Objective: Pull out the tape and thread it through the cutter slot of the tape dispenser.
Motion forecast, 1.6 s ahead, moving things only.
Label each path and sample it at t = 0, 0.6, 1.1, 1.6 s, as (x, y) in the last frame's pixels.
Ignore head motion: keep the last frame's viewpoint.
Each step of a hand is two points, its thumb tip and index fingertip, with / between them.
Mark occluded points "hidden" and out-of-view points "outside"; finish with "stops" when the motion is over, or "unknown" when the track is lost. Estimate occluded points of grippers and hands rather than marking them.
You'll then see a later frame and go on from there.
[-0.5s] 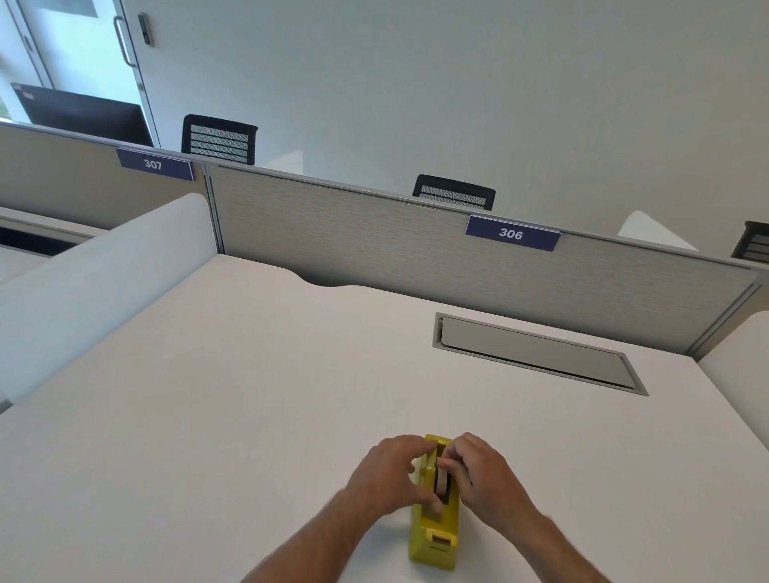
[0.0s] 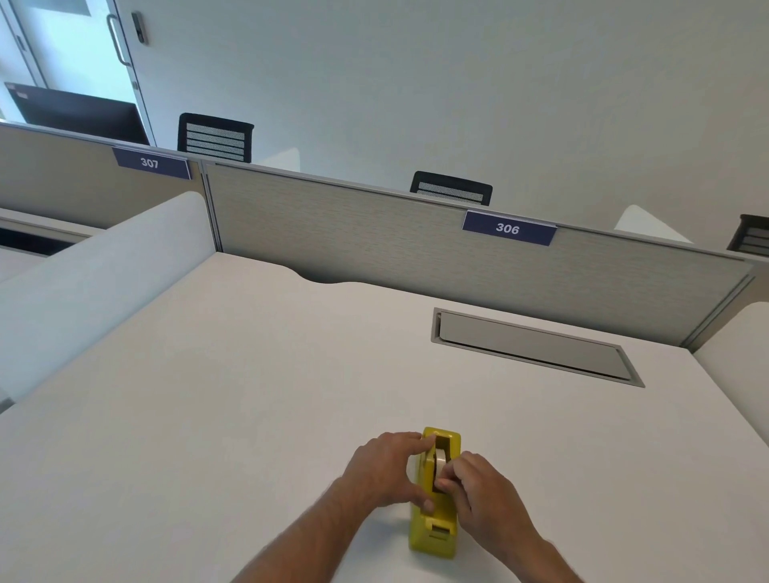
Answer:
right hand: (438, 477)/(442, 483) (436, 507)/(443, 511) (439, 528)/(442, 527) (443, 525)/(445, 528)

